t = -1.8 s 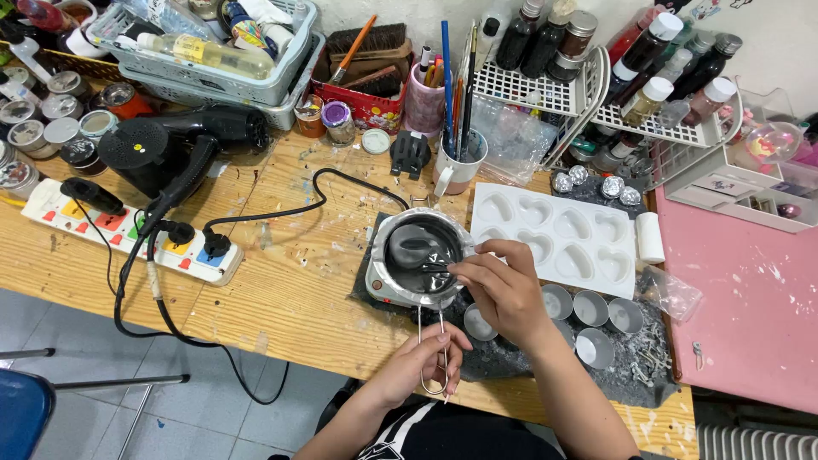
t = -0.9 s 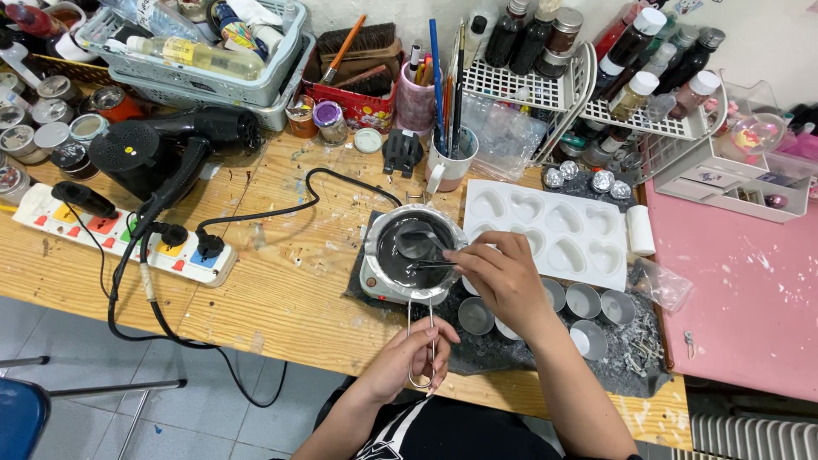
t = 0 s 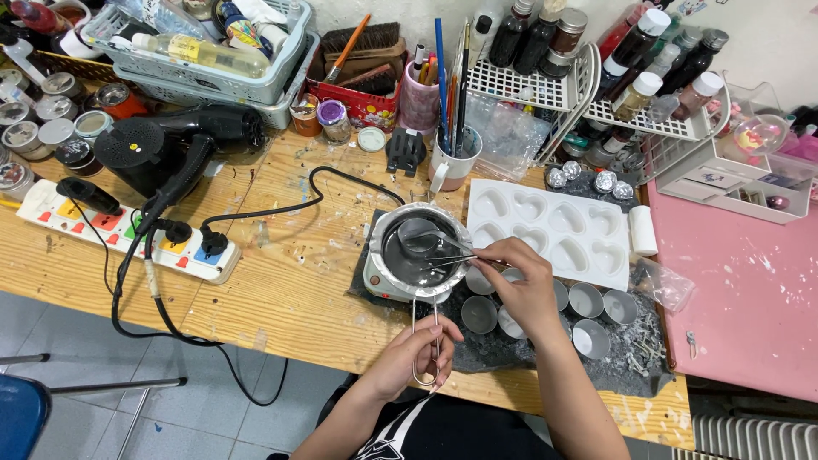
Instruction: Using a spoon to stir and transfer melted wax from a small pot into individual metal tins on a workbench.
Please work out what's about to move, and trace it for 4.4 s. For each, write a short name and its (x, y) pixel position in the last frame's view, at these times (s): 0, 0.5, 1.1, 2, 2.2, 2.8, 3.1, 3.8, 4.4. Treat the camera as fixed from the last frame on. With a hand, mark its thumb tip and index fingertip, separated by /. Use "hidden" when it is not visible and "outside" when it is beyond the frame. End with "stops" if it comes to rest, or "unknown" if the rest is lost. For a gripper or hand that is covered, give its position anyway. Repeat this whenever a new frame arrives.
metal spoon: (450, 243) (450, 243) (450, 243) (450, 243) (450, 243) (427, 318) (442, 324) (442, 349) (449, 323)
black tweezers: (454, 258) (448, 267) (467, 264) (561, 280) (563, 286) (575, 350) stops
small round metal tin: (418, 236) (423, 239) (416, 239) (412, 242) (412, 242) (412, 242) (421, 257) (430, 265) (424, 259)
left hand: (437, 324)/(455, 339) (438, 323)/(456, 339) (438, 324)/(457, 340) (438, 324)/(458, 338) (430, 319)/(452, 334) (436, 331)/(443, 350) stops
right hand: (477, 265)/(478, 252) (483, 268)/(480, 255) (482, 276)/(482, 263) (584, 312)/(591, 306) (579, 313)/(587, 307) (456, 306)/(453, 285) (488, 272)/(482, 262) (462, 268)/(457, 264) (463, 276)/(457, 269)

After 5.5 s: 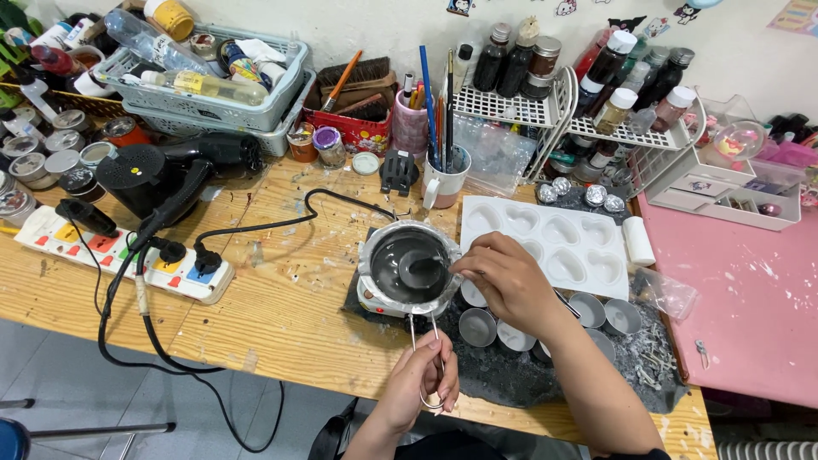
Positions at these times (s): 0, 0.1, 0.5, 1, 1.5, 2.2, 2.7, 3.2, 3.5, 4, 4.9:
metal spoon: (436, 263) (432, 255) (439, 273) (431, 273) (402, 247) (419, 239) (440, 242) (442, 271) (447, 259) (436, 247) (444, 255)
small round metal tin: (418, 270) (412, 261) (419, 275) (406, 261) (411, 273) (426, 261) (419, 261) (404, 268) (402, 259) (422, 259) (400, 262)
left hand: (434, 338)/(442, 358) (433, 339)/(442, 357) (433, 339)/(441, 358) (405, 325)/(440, 355) (400, 320)/(425, 353) (381, 312)/(393, 347) (386, 312)/(402, 348) (396, 315)/(420, 350) (403, 320)/(431, 353) (393, 316)/(420, 352) (392, 315)/(421, 349)
right hand: (460, 276)/(455, 268) (457, 274)/(450, 264) (461, 276)/(456, 272) (439, 261)/(443, 256) (397, 227)/(398, 220) (441, 240)/(428, 233) (479, 256)/(459, 249) (463, 279)/(462, 267) (461, 249)/(464, 245) (464, 262)/(447, 253) (483, 280)/(458, 266)

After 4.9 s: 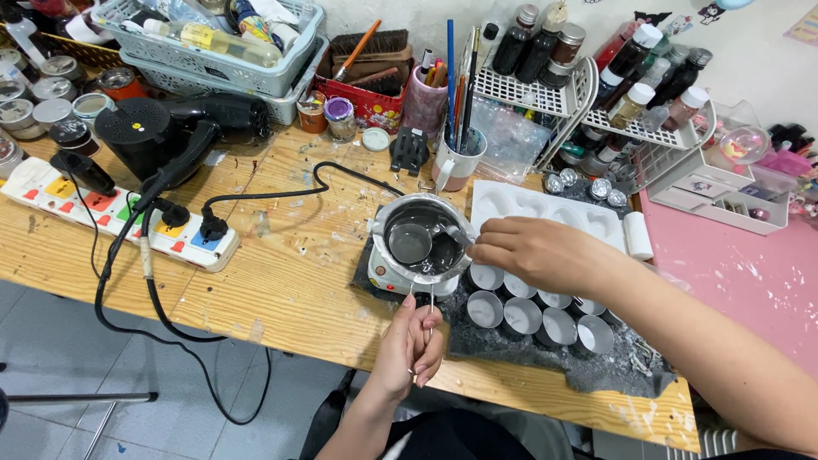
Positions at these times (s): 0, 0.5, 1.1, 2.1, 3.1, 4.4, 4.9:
metal spoon: (458, 238) (454, 247) (448, 229) (448, 245) (454, 228) (446, 238) (412, 215)
small round metal tin: (409, 243) (415, 235) (415, 246) (411, 249) (429, 254) stops
right hand: (499, 265)/(474, 249) (475, 248)/(473, 241) (479, 252)/(468, 242) (460, 256)/(460, 244) (500, 257)/(468, 239) (444, 200)/(454, 202) (418, 208)/(418, 202)

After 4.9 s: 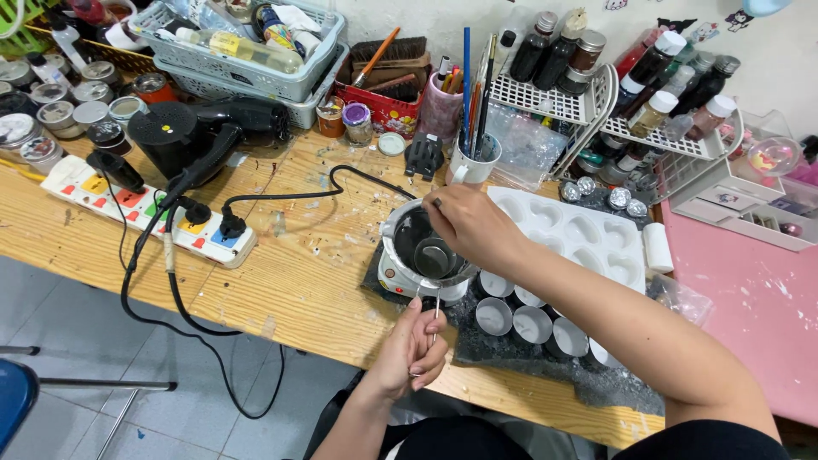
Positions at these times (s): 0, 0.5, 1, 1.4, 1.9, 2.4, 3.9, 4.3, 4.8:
metal spoon: (424, 220) (441, 225) (419, 236) (436, 237) (428, 221) (423, 247) (471, 256) (473, 217) (444, 218)
small round metal tin: (435, 258) (442, 261) (446, 262) (459, 257) (447, 248) (455, 253) (457, 237) (442, 236) (432, 229)
left hand: (410, 297)/(430, 333) (389, 288)/(395, 326) (384, 282)/(378, 319) (372, 273)/(382, 297) (346, 242)/(368, 237) (350, 231)/(366, 231) (360, 253)/(368, 251) (390, 297)/(396, 299) (407, 288)/(414, 324)
right hand: (431, 213)/(430, 207) (449, 221)/(450, 212) (433, 235)/(426, 228) (458, 238)/(449, 234) (443, 216)/(438, 210) (436, 243)/(422, 242) (504, 265)/(487, 257) (499, 231)/(492, 221) (485, 224)/(457, 220)

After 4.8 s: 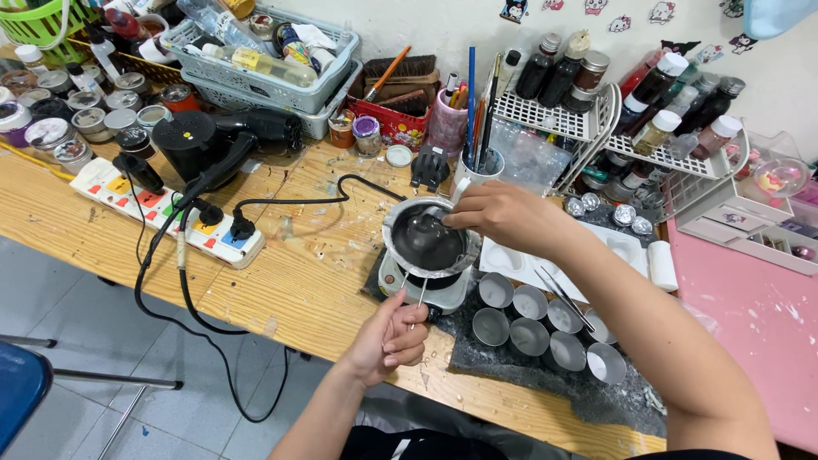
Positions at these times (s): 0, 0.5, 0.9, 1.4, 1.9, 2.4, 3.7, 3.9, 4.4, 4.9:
metal spoon: (436, 221) (455, 245) (450, 259) (458, 244) (456, 254) (470, 233) (449, 266) (446, 265) (471, 245) (441, 266)
small round metal tin: (424, 231) (436, 242) (435, 245) (436, 250) (441, 258) (426, 258) stops
left hand: (400, 288)/(405, 323) (412, 298)/(426, 331) (427, 306)/(444, 339) (430, 306)/(450, 338) (433, 310)/(455, 341) (430, 306)/(449, 339) stops
right hand: (475, 228)/(448, 223) (477, 253)/(471, 246) (467, 263)/(463, 256) (478, 268)/(477, 255) (465, 265)/(473, 261) (496, 233)/(496, 224) (473, 284)/(467, 275) (468, 279)/(463, 271) (518, 235)/(500, 240) (459, 285)/(456, 275)

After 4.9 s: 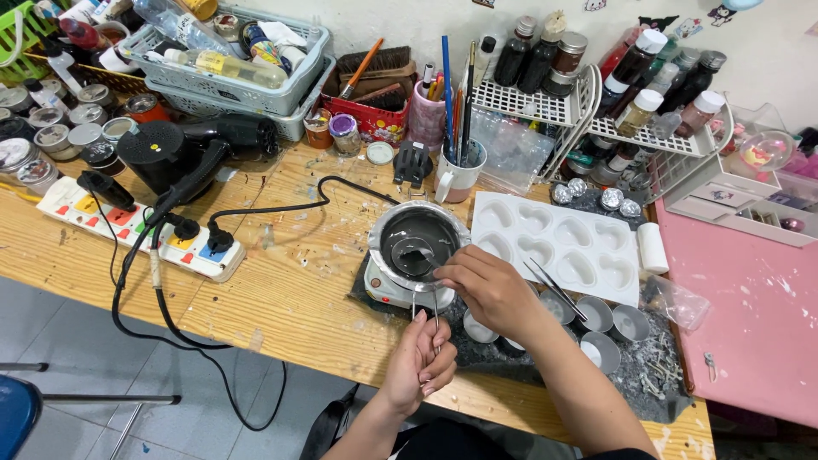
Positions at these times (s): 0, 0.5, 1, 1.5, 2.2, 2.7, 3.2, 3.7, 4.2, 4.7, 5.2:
metal spoon: (423, 266) (416, 252) (432, 260) (408, 254) (445, 242) (441, 262) (452, 246) (456, 255) (456, 267) (450, 245) (468, 248)
small round metal tin: (413, 257) (408, 256) (411, 258) (406, 257) (427, 253) (420, 261) (418, 257) (434, 253) (403, 243) stops
left hand: (417, 310)/(436, 344) (413, 309)/(430, 343) (412, 309)/(431, 343) (413, 308)/(430, 341) (413, 308)/(430, 341) (412, 306)/(431, 340) (411, 306)/(429, 340) (411, 306)/(429, 340) (413, 306)/(430, 340) (420, 307)/(438, 338) (452, 312)/(468, 335)
right hand: (443, 285)/(439, 274) (432, 244)/(426, 242) (455, 267)/(449, 259) (424, 256)/(419, 250) (489, 248)/(478, 248) (466, 304)/(461, 288) (498, 302)/(489, 281) (477, 304)/(475, 283) (522, 313)/(505, 292) (469, 255)/(464, 249) (559, 296)/(567, 282)

